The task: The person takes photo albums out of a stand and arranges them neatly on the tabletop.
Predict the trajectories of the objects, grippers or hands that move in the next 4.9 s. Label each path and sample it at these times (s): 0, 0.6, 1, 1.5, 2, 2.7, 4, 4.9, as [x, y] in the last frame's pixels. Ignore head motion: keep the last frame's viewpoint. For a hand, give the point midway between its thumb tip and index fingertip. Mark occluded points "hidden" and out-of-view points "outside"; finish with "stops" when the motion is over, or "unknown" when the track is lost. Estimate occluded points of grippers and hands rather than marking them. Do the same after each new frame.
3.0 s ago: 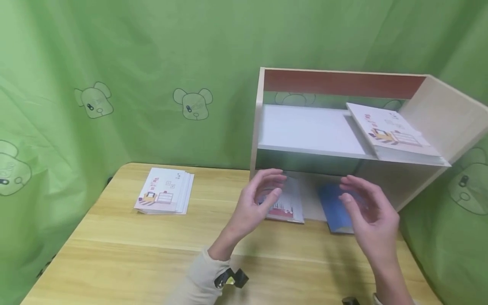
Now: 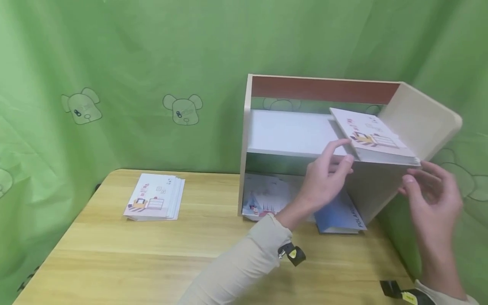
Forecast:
white photo album with armchair and dresser illustration: [371, 135] [372, 136] [371, 136] [370, 137] [371, 141] [377, 140] [379, 150] [372, 159]
left hand: [362, 147] [366, 143] [369, 141] [368, 144] [370, 150] [367, 162] [365, 172] [355, 181]
right hand: [421, 171] [427, 163] [426, 158] [426, 158] [427, 166] [425, 177] [418, 183] [407, 189]

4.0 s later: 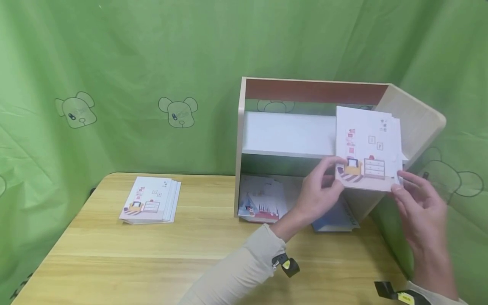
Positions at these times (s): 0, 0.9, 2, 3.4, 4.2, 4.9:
white photo album with armchair and dresser illustration: [368, 149] [363, 157] [349, 164] [325, 161] [308, 160] [296, 162]
left hand: [355, 170] [346, 179] [330, 188] [300, 190] [286, 191] [273, 192]
right hand: [406, 180] [396, 186] [384, 195] [361, 191] [346, 188] [333, 190]

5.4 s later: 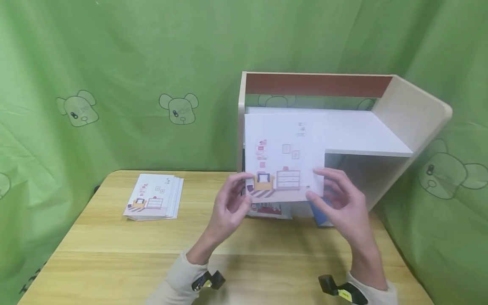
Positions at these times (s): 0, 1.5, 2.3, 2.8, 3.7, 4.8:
white photo album with armchair and dresser illustration: [284, 158] [250, 157] [230, 155] [219, 153] [196, 149] [192, 150]
left hand: [263, 188] [230, 186] [209, 183] [198, 181] [177, 177] [173, 175]
right hand: [323, 183] [289, 182] [267, 181] [255, 179] [234, 175] [228, 173]

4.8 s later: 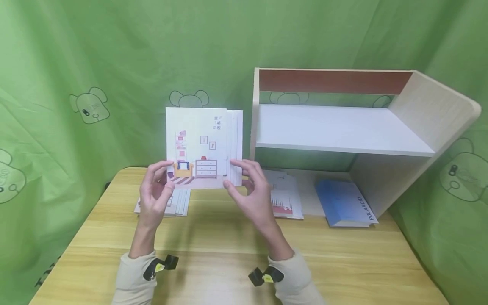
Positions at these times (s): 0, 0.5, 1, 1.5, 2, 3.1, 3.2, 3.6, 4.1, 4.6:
white photo album with armchair and dresser illustration: [204, 148] [205, 151] [206, 153] [206, 155] [206, 159] [207, 167] [207, 168] [207, 171] [207, 174] [209, 178]
left hand: [185, 173] [187, 173] [188, 175] [190, 175] [191, 176] [195, 182] [195, 182] [196, 184] [198, 187] [200, 189]
right hand: [240, 172] [240, 173] [239, 174] [238, 174] [237, 177] [236, 182] [236, 183] [236, 185] [236, 187] [237, 189]

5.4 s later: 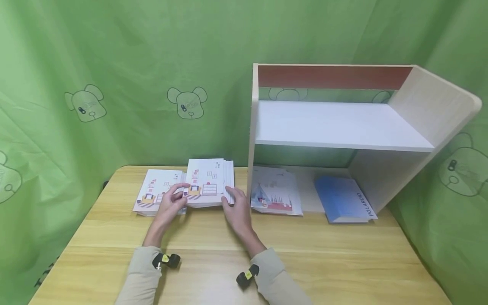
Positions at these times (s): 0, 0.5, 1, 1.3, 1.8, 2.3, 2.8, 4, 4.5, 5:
left hand: [201, 192] [202, 194] [203, 195] [205, 196] [205, 195] [205, 195] [204, 195] [219, 191] [228, 195] [237, 199]
right hand: [237, 191] [237, 193] [237, 193] [238, 194] [237, 196] [236, 197] [236, 198] [249, 204] [259, 207] [270, 209]

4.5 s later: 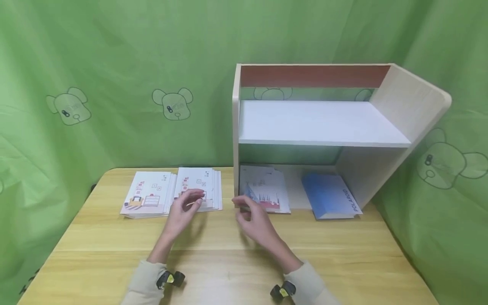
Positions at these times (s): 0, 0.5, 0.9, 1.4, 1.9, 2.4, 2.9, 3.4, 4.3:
left hand: [215, 195] [224, 198] [232, 202] [239, 203] [246, 204] [253, 204] [256, 202] stops
right hand: [246, 205] [257, 208] [264, 207] [272, 207] [281, 206] [289, 205] [297, 205] stops

